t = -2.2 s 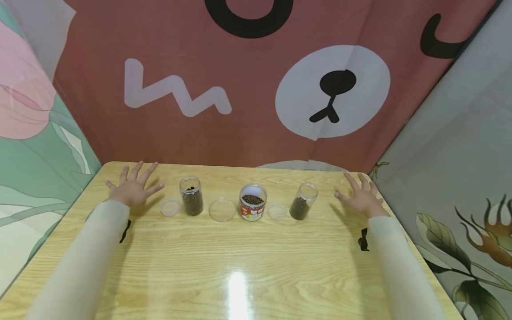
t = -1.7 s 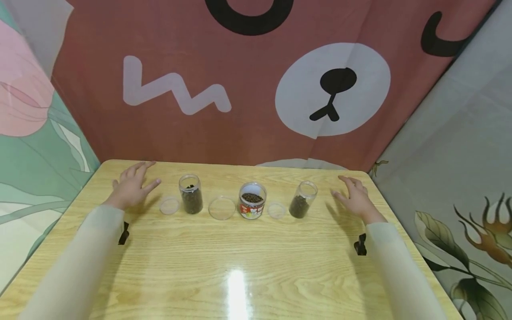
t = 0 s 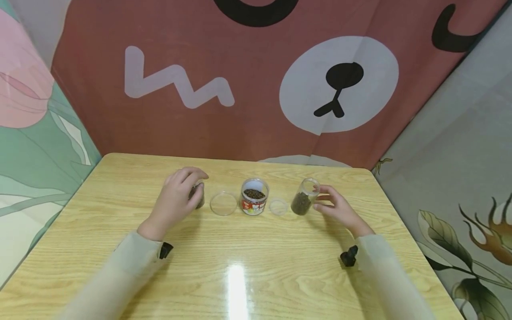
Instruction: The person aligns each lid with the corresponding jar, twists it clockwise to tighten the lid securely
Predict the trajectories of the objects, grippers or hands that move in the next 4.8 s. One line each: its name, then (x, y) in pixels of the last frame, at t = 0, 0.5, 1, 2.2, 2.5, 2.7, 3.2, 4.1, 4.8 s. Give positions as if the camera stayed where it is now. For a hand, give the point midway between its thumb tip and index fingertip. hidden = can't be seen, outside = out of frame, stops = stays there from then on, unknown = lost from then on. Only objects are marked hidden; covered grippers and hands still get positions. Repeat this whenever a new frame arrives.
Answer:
tall clear jar with dark contents: (305, 197) (305, 197) (305, 197) (305, 196) (304, 197) (305, 197) (304, 198) (303, 201) (299, 209)
small translucent plastic lid: (278, 206) (278, 206) (278, 206) hidden hidden hidden hidden (283, 213) (279, 223)
left hand: (207, 182) (238, 194) (263, 206) (287, 213) (288, 213) (288, 212) (289, 215) (288, 216) (282, 226)
right hand: (317, 195) (311, 197) (307, 195) (306, 194) (305, 194) (306, 195) (305, 195) (302, 199) (298, 208)

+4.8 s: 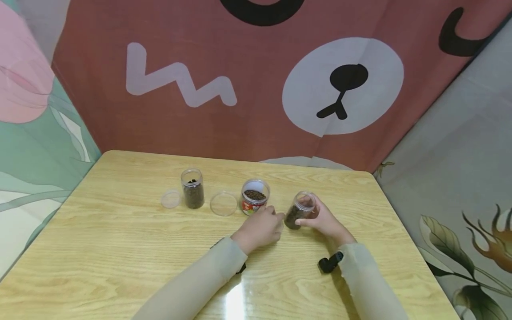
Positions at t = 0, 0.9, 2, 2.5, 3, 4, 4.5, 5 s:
tall clear jar with dark contents: (299, 211) (296, 214) (291, 217) stops
small translucent plastic lid: (279, 225) (271, 205) (267, 192) (274, 195) (279, 196) (296, 208) stops
left hand: (283, 227) (280, 204) (276, 191) (276, 193) (280, 200) (298, 214) stops
right hand: (299, 210) (296, 214) (292, 218) (292, 218) (294, 217) stops

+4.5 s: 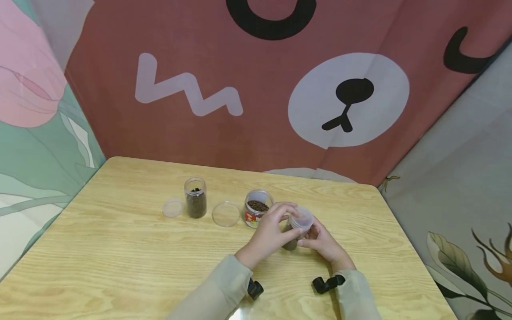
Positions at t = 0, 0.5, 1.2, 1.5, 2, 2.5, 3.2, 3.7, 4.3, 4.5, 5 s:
left hand: (304, 225) (303, 225) (304, 224) (304, 219) (303, 216) (303, 217) (302, 218) (301, 218) (298, 213) (297, 212) (299, 216)

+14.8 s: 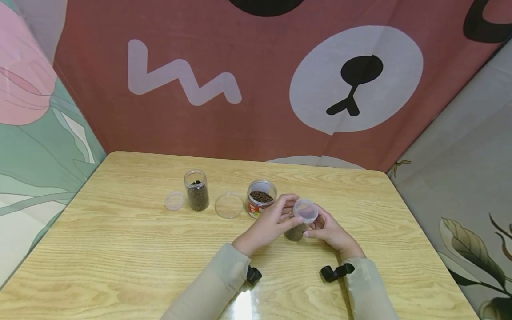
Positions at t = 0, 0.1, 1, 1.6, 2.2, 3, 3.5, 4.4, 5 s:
tall clear jar with dark contents: (299, 222) (300, 222) (299, 221) (300, 222) (299, 223) (299, 223) (299, 219) (301, 211) (301, 204)
small translucent plastic lid: (306, 211) (305, 211) (305, 211) (305, 211) (304, 211) (304, 210) (304, 208) (306, 198) (307, 193)

